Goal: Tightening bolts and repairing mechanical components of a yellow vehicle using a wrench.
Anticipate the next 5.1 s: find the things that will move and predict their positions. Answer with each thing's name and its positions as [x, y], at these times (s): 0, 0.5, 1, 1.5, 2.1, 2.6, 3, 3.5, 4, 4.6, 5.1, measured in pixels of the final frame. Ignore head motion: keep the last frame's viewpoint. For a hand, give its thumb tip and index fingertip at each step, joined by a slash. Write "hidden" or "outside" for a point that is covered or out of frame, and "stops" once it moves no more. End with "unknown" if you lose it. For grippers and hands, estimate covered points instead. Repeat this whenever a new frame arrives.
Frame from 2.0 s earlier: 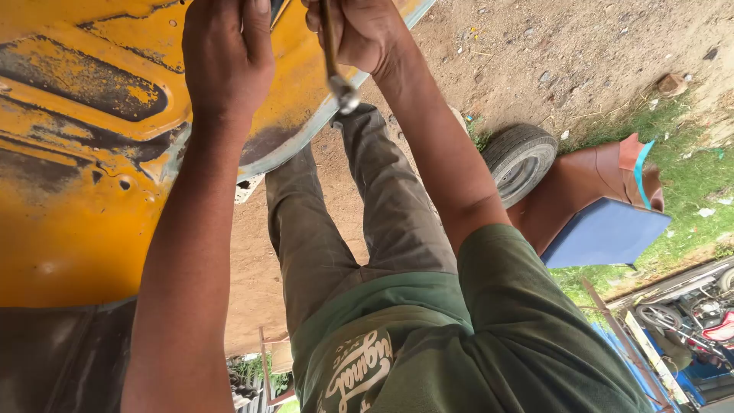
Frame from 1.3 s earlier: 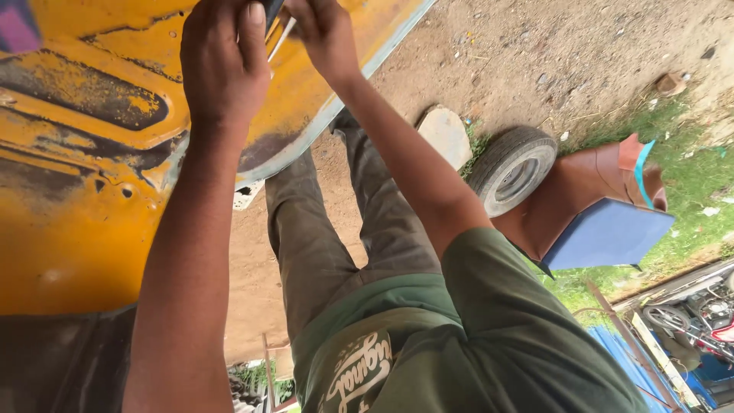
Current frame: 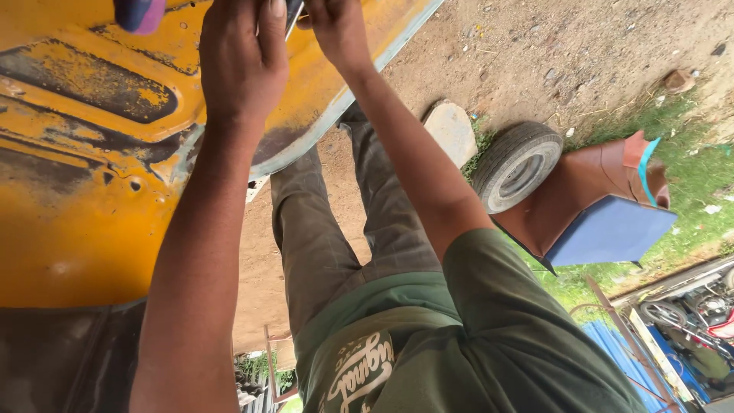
long silver offset ring wrench: [298, 14] [322, 63] [304, 59] [315, 54] [302, 54] [313, 63] [302, 60] [317, 44] [331, 58] [348, 29] [352, 32]
left hand: [272, 3]/outside outside [271, 4]/outside outside [280, 3]/outside [275, 1]/[276, 1] [280, 4]/[278, 5] outside/[272, 4] [272, 9]/[273, 9] [278, 3]/[274, 7] [280, 10]/outside
right hand: outside [332, 5]/[319, 25] outside/[300, 8] [331, 11]/[321, 24] outside/[299, 10] [327, 6]/[312, 24] outside/[309, 8] [337, 2]/[326, 14] outside/[314, 12] outside/[333, 2] unknown

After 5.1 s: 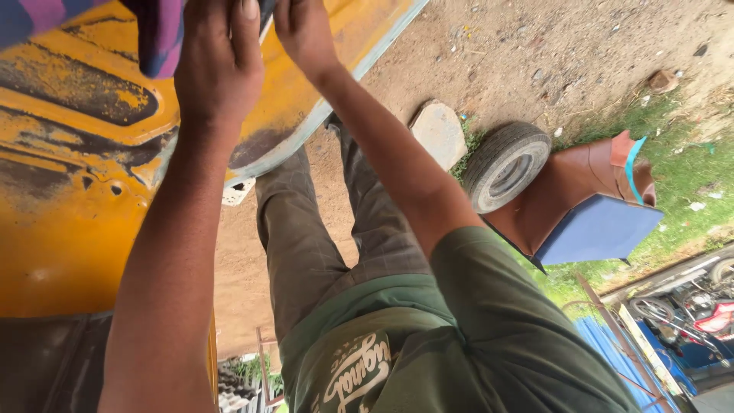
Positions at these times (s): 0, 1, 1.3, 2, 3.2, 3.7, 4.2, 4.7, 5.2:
long silver offset ring wrench: [333, 28] [341, 33] [299, 72] [309, 67] [331, 64] [296, 47] [313, 81] [307, 85] [338, 67]
left hand: [250, 5]/outside outside/[262, 7] outside/[266, 9] [265, 6]/[266, 10] [272, 12]/[274, 13] [285, 18]/[284, 12] [289, 17]/[286, 20] [289, 33]/[286, 32] [267, 85]/[268, 72]

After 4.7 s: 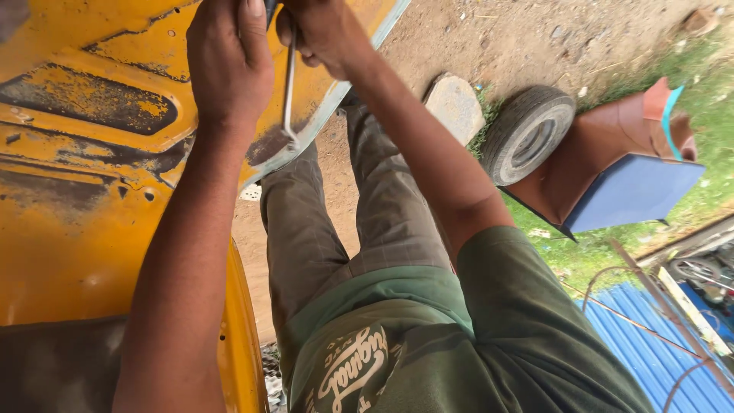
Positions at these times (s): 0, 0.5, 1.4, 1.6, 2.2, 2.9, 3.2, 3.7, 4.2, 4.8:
long silver offset ring wrench: [291, 60] [323, 35] [355, 72] [353, 97] [332, 77] [309, 90] [301, 96] [309, 113] [294, 78] [307, 96]
left hand: [252, 0]/[252, 1] [240, 62]/[241, 49] [257, 138]/[252, 149] [273, 177]/[259, 191] [319, 186]/[307, 182] [302, 156]/[301, 150] [304, 166]/[305, 162] [309, 172]/[303, 167] [280, 78]/[275, 74] [355, 218]/[362, 211]
right hand: outside/[283, 29] [317, 18]/[308, 23] [353, 24]/[348, 40] [349, 48]/[342, 67] [355, 35]/[348, 53] [334, 6]/[320, 8] outside/[310, 2] [325, 26]/[317, 32] [322, 75]/[316, 63] [311, 6]/outside

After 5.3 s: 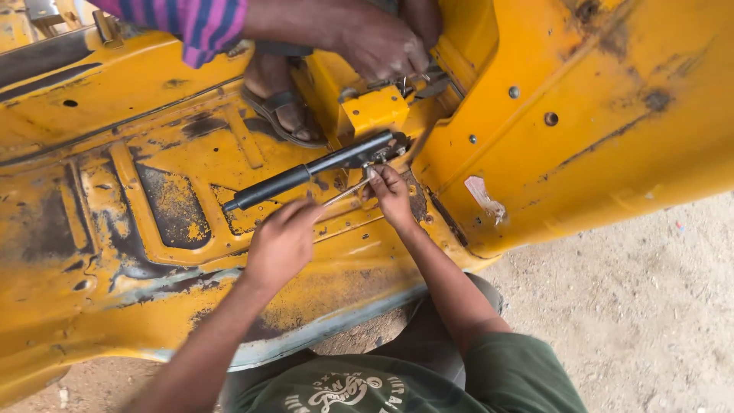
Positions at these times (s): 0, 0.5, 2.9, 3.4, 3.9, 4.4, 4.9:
long silver offset ring wrench: [342, 195] [342, 209] hidden hidden hidden [340, 197] [308, 259]
left hand: [306, 217]/[323, 200] [313, 245]/[318, 236] [431, 142]/[414, 143] unknown
right hand: [373, 173]/[367, 173] [375, 175]/[372, 175] [393, 169]/[386, 166] [389, 174]/[387, 161] [391, 166]/[387, 172] [380, 178]/[386, 180] [378, 157]/[373, 168]

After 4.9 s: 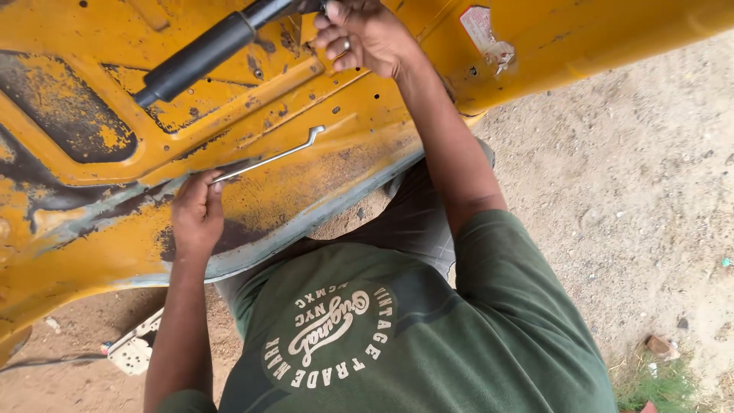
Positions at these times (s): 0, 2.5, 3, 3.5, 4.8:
long silver offset ring wrench: [262, 163] [279, 156] [278, 156] [279, 155] outside
left hand: [218, 184]/[217, 174] [232, 171]/[233, 162] [231, 172]/[234, 161] [233, 171]/[235, 161] [340, 2]/outside

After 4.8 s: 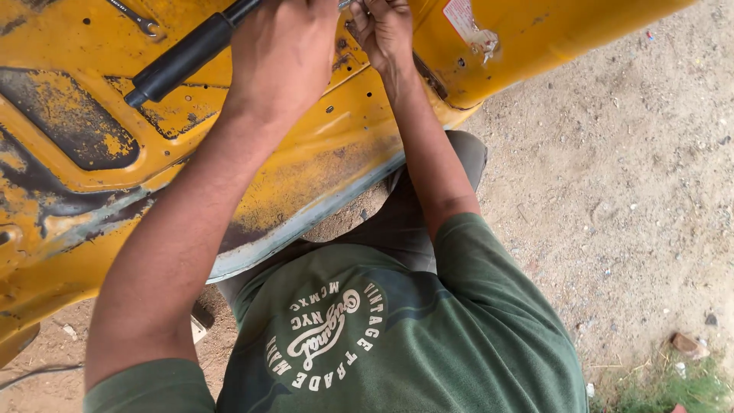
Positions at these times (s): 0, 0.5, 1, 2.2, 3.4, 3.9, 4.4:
long silver offset ring wrench: [343, 5] hidden hidden outside [323, 50] outside hidden

